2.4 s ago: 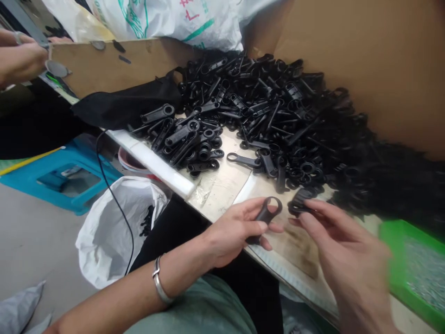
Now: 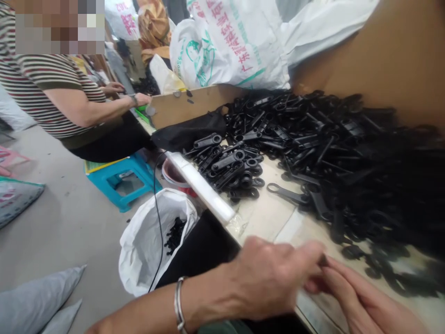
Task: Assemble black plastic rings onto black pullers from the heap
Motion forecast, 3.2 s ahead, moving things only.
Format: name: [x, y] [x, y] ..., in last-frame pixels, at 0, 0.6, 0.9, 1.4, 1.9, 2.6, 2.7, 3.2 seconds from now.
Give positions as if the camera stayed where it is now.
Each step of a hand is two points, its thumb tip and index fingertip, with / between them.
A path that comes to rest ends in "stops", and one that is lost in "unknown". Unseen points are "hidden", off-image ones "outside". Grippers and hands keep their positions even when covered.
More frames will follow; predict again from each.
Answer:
black plastic puller: [337, 225] [337, 225] [338, 216] [317, 253] [317, 272] [315, 269] [318, 270] [335, 293]
black plastic ring: hidden hidden hidden hidden [362, 269] [323, 263] [329, 264] [343, 295]
left hand: [303, 258]/[314, 248] [245, 153]/[250, 144] [245, 154]/[247, 140] [340, 255]/[331, 244] [337, 285]/[337, 257] [339, 298]/[350, 286] [333, 295]/[349, 280] [343, 301]/[354, 297]
right hand: [323, 269]/[313, 254] [366, 255]/[366, 245] [345, 231]/[346, 228] [343, 278]/[333, 271] [368, 274]/[352, 268] [327, 269]/[330, 261] [331, 269]/[335, 263] [333, 296]/[324, 297]

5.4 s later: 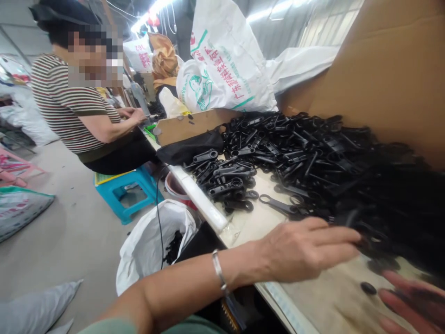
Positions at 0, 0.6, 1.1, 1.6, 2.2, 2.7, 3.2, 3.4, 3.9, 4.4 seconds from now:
black plastic puller: [348, 223] [325, 273] [324, 269] [321, 275] [319, 281] hidden hidden hidden hidden hidden
black plastic ring: hidden [369, 299] [349, 273] [342, 272] [331, 283] hidden hidden hidden hidden hidden
black plastic puller: [278, 205] [278, 205] [278, 205] [278, 205] [278, 205] [278, 205] [274, 202] [277, 203] [353, 209] [349, 284]
left hand: [337, 255]/[349, 256] [349, 297]/[342, 265] [343, 294]/[350, 267] [342, 300]/[353, 271] [327, 290]/[342, 279] [237, 203]/[248, 187] [246, 188]/[254, 174] [247, 185]/[254, 172] [249, 186]/[255, 173] [299, 229]/[296, 233]

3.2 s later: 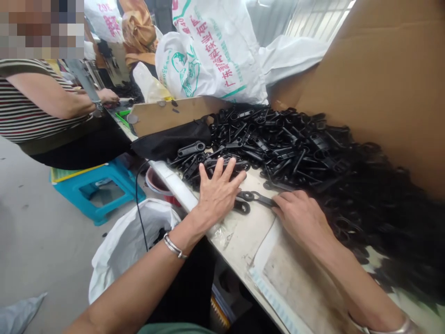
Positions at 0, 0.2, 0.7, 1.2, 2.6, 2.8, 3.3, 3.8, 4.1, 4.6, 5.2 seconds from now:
black plastic puller: [265, 200] [268, 201] [340, 208] [337, 280] [324, 268] [330, 283] [317, 266] [337, 280] [325, 277] [331, 283] [326, 287]
black plastic ring: hidden hidden hidden hidden [353, 295] [350, 287] [358, 286] [346, 272] [337, 272] [342, 277] [338, 287]
left hand: [238, 187]/[246, 173] [239, 184]/[246, 170] [241, 186]/[247, 171] [290, 228]/[287, 231] [345, 281]/[314, 246] [366, 330]/[357, 289] [323, 292]/[329, 246] [333, 302]/[360, 261] [333, 295]/[357, 269] [326, 307]/[346, 262] [349, 312]/[352, 273]
right hand: [275, 205]/[275, 209] [281, 207]/[280, 211] [347, 205]/[336, 206] [348, 293]/[334, 283] [365, 297]/[348, 279] [364, 289]/[349, 274] [359, 285]/[363, 272] [342, 277]/[342, 259] [338, 282]/[329, 254] [350, 292]/[345, 273] [347, 292]/[328, 272]

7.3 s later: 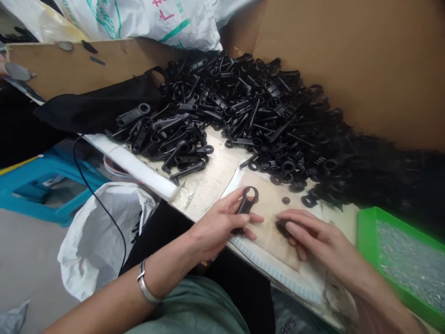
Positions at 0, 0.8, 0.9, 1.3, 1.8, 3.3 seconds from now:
black plastic puller: [244, 208] [246, 214] [247, 215] [254, 214] [252, 213] hidden
black plastic ring: [283, 226] [258, 208] [259, 207] [259, 209] [259, 208] hidden
left hand: [258, 220]/[257, 189] [262, 228]/[272, 204] [261, 229]/[276, 207] [248, 231]/[269, 204] [250, 230]/[268, 213] [192, 162]/[206, 150]
right hand: [291, 222]/[281, 220] [266, 215]/[266, 202] [260, 211]/[260, 199] [260, 215]/[261, 208] [261, 216]/[261, 203] [262, 170]/[253, 165]

